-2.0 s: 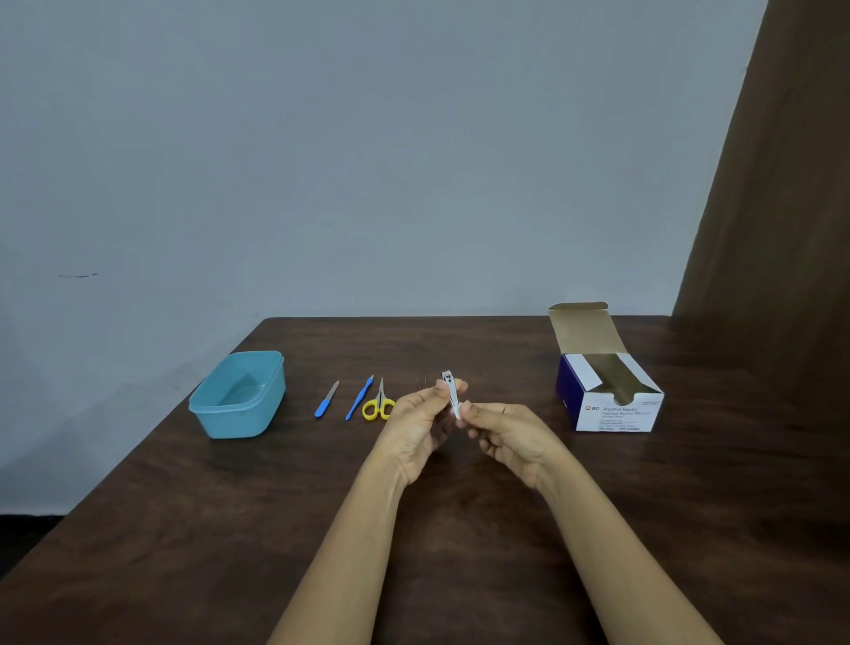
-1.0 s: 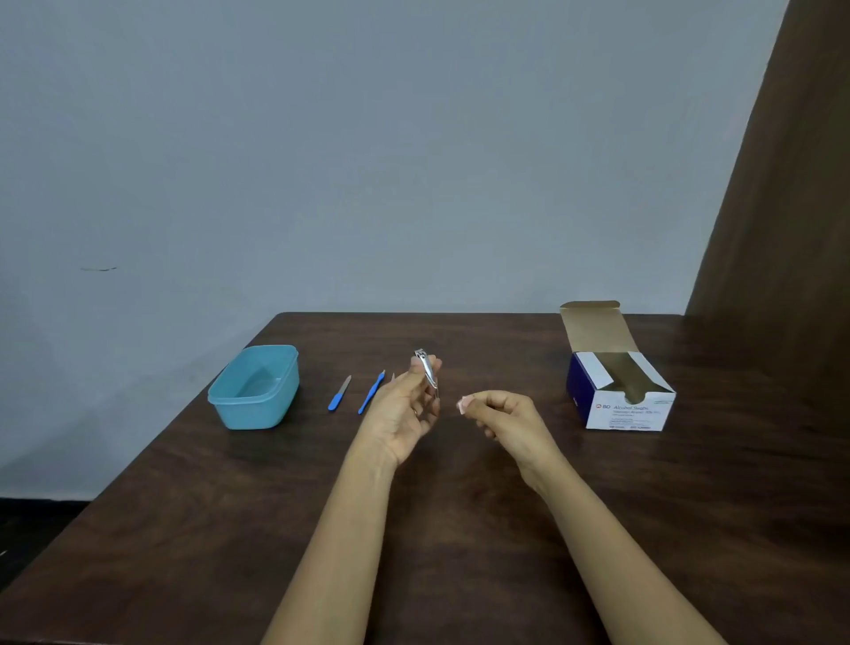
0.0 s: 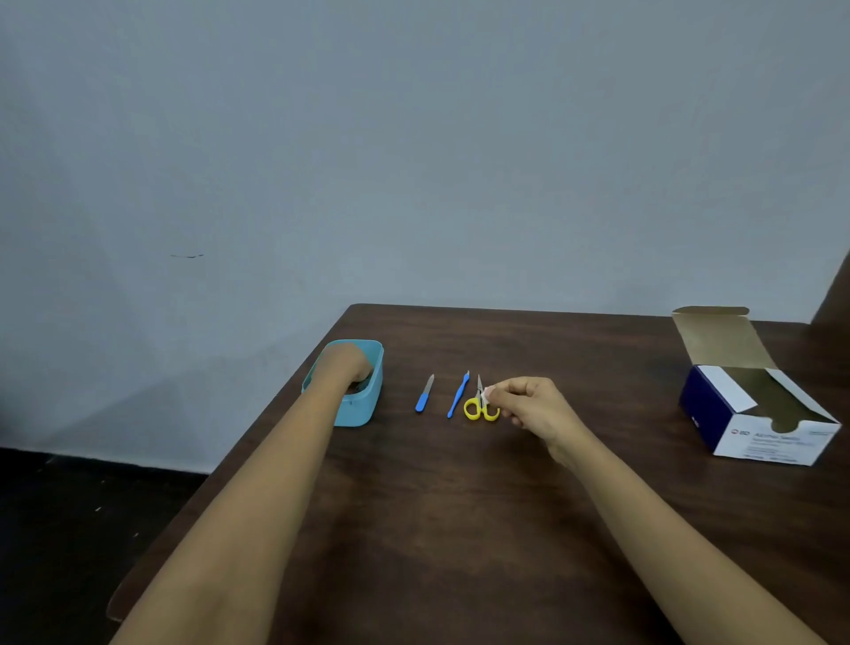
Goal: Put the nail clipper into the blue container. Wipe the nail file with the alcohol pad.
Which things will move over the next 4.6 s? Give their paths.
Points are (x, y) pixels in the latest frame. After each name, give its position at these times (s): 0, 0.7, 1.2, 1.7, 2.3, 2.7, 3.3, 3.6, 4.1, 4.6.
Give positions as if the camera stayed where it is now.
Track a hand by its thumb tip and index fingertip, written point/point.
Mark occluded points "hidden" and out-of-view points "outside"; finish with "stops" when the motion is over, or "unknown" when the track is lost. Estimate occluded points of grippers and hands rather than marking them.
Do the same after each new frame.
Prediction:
white alcohol pad: (487, 394) (494, 398) (525, 393) (553, 407) (569, 407) (584, 407) (581, 409) (587, 404) (600, 392) (608, 396)
blue-handled nail file: (425, 394) (425, 394) (425, 394) (433, 380) (442, 374) (536, 384) (583, 413) (587, 414) stops
left hand: (357, 372)/(347, 373) (356, 379)/(351, 380) (438, 338)/(425, 342) (425, 386)/(411, 375) (437, 381)/(428, 384) (533, 393)/(532, 398) (576, 426)/(580, 426) stops
right hand: (483, 390)/(481, 398) (491, 393)/(488, 399) (521, 398)/(513, 392) (542, 407)/(559, 403) (561, 412)/(560, 409) (574, 412)/(576, 407) (585, 418)/(579, 410) (599, 402)/(590, 396) (621, 383)/(607, 384) (618, 389)/(608, 387)

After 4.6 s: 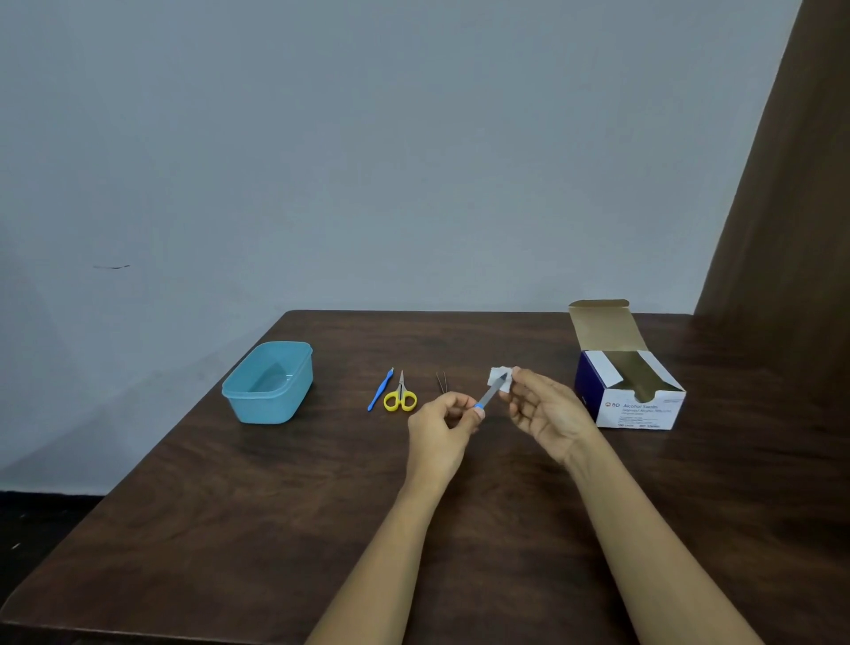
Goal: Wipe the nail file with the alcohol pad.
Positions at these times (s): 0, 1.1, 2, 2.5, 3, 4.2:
white alcohol pad: (501, 379) (491, 407) (496, 413) (513, 378) (515, 378) (546, 363)
blue-handled nail file: (485, 399) (459, 396) (465, 402) (488, 398) stops
left hand: (479, 406)/(479, 405) (448, 388)/(456, 383) (455, 398)/(463, 390) (478, 401)/(482, 403) stops
right hand: (508, 372)/(501, 371) (488, 408)/(490, 398) (500, 415)/(496, 400) (511, 376)/(523, 376) (518, 381)/(529, 373) (545, 363)/(554, 356)

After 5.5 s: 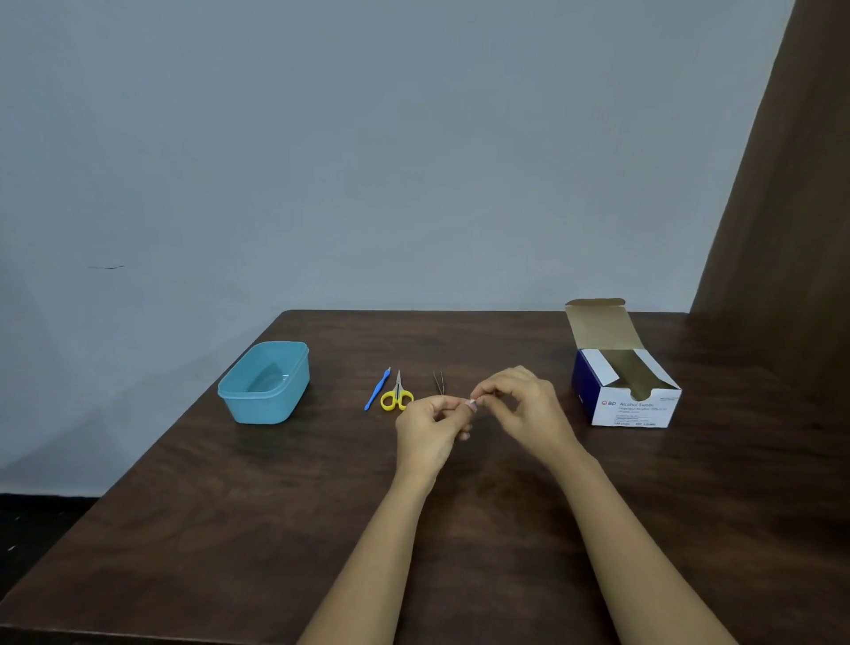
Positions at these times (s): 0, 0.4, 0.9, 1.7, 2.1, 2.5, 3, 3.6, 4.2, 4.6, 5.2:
white alcohol pad: (471, 403) (490, 388) (497, 383) (471, 402) (504, 380) (489, 383) (480, 391) (484, 386) (500, 386) (488, 387) (487, 383)
left hand: (470, 403)/(473, 407) (470, 406)/(475, 407) (472, 410)/(477, 408) (469, 399)/(474, 407) (468, 402)/(476, 405) (450, 391)/(473, 415) (459, 394)/(472, 405) (460, 395)/(469, 403) (461, 395)/(463, 393) (459, 396)/(466, 405) (464, 398)/(482, 415)
right hand: (482, 400)/(471, 400) (495, 385)/(487, 381) (503, 381)/(495, 376) (484, 399)/(472, 396) (509, 380)/(503, 375) (495, 384)/(489, 376) (488, 390)/(479, 386) (491, 386)/(484, 381) (509, 383)/(497, 379) (498, 385)/(487, 382) (499, 386)/(489, 380)

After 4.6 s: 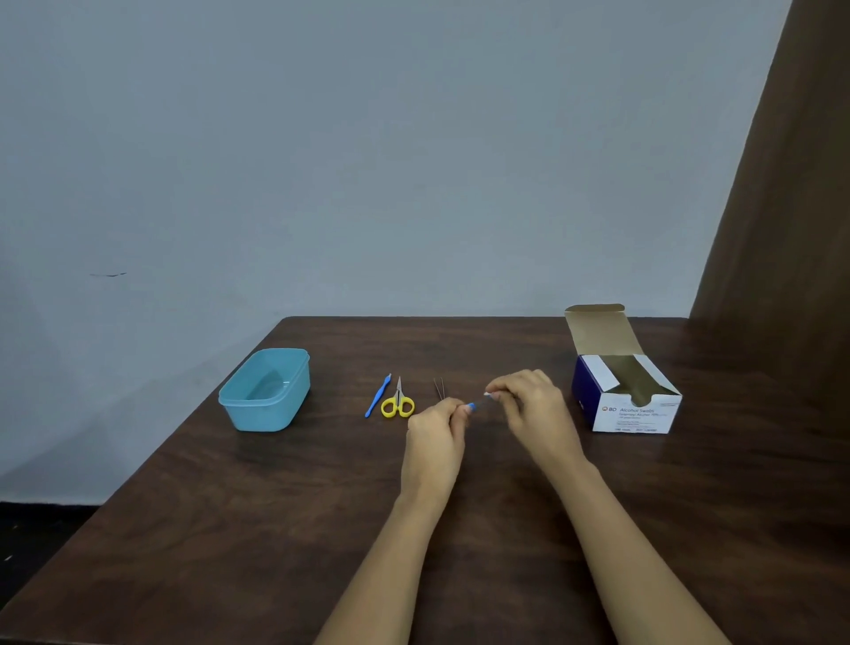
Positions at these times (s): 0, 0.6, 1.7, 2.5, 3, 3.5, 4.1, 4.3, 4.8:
white alcohol pad: (489, 394) (488, 390) (489, 398) (479, 398) (471, 404) (465, 405) (474, 395) stops
blue-handled nail file: (475, 406) (475, 405) (483, 410) (473, 396) (481, 395) (481, 390) (471, 381) stops
left hand: (459, 403)/(467, 412) (465, 405)/(483, 422) (471, 404)/(487, 422) (468, 409)/(488, 409) (470, 408)/(480, 411) (461, 405)/(476, 411) (454, 401)/(472, 407) (455, 400)/(474, 406) (463, 402)/(480, 407)
right hand: (499, 391)/(488, 389) (500, 392)/(489, 386) (501, 393)/(489, 388) (482, 402)/(475, 394) (479, 404)/(471, 396) (475, 406)/(465, 397) (479, 394)/(472, 388) stops

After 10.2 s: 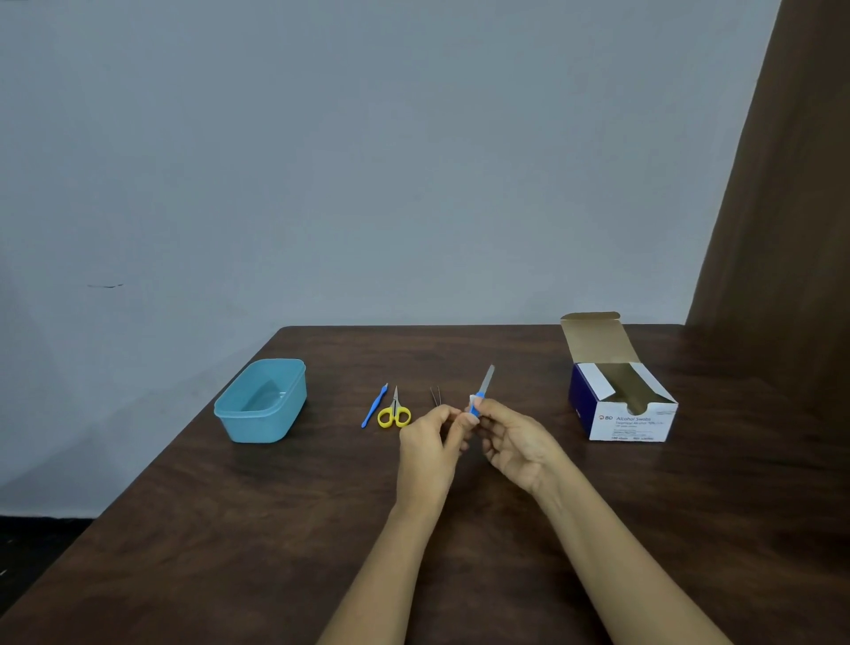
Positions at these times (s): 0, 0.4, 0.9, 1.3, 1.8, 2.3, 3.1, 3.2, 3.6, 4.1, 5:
white alcohol pad: (473, 404) (471, 407) (472, 415) (460, 450) (469, 431) (464, 432) stops
blue-handled nail file: (481, 396) (474, 392) (475, 397) (464, 422) (453, 406) (451, 406) (449, 404) (446, 402) (448, 402) (455, 408) (455, 410)
left hand: (469, 411)/(467, 423) (470, 414)/(465, 430) (462, 396)/(487, 408) (460, 394)/(486, 414) (445, 393)/(456, 394) (441, 390)/(452, 391) (442, 391)/(451, 392) (441, 390)/(450, 391) (444, 389)/(454, 392) (453, 391)/(466, 397) (453, 391)/(465, 397)
right hand: (470, 404)/(463, 404) (466, 409)/(459, 407) (464, 413)/(459, 418) (457, 452)/(456, 453) (458, 428)/(458, 435) (457, 432)/(459, 440) (458, 427)/(456, 437) (459, 422)/(456, 435) (455, 435)/(455, 440) (455, 428)/(451, 436) (455, 435)/(451, 437)

